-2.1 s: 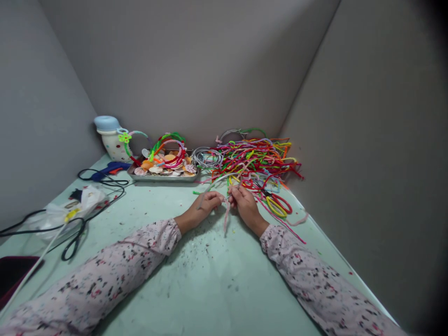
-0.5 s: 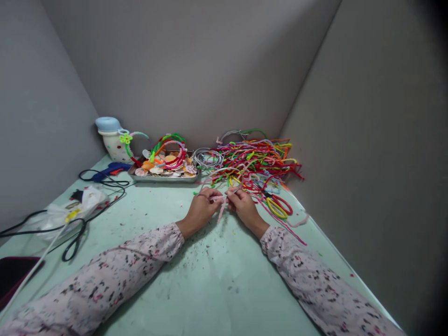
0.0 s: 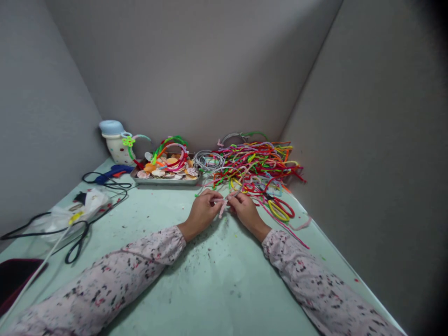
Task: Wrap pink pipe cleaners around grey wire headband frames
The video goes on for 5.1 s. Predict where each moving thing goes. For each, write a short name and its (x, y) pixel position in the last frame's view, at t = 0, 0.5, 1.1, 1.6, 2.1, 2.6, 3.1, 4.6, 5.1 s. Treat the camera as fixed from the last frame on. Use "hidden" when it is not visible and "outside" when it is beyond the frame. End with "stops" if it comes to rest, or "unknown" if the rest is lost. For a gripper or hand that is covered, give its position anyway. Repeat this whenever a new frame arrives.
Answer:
grey wire headband frame: (228, 194) (228, 197) (227, 196) (227, 202) (227, 209) (226, 211) (228, 212) (225, 213) (226, 216)

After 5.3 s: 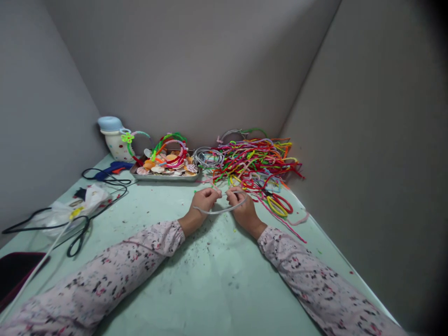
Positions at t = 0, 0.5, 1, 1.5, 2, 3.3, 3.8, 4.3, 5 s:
grey wire headband frame: (225, 210) (234, 214) (235, 216) (236, 220) (237, 220) (237, 221) (237, 219) (236, 221) (236, 226)

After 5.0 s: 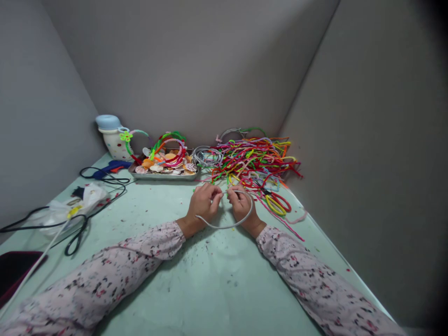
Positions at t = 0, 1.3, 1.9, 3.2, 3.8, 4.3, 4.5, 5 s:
grey wire headband frame: (235, 225) (223, 201) (219, 189) (213, 170) (213, 168) (213, 170) stops
pale pink pipe cleaner: (221, 190) (224, 200) (225, 199) (228, 205) stops

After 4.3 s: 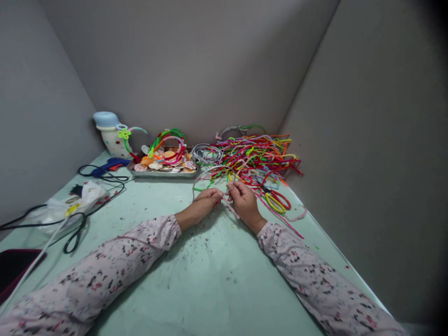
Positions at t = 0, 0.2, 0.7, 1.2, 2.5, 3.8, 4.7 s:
grey wire headband frame: (213, 167) (213, 168) (213, 170) (214, 172) (214, 170) (215, 175) (216, 181)

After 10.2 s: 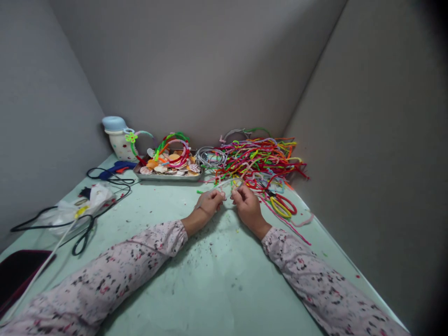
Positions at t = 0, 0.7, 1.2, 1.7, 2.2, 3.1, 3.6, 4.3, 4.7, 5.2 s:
grey wire headband frame: (221, 185) (221, 187) (223, 189) (225, 194) (221, 187) (222, 188) (227, 195) (231, 197) stops

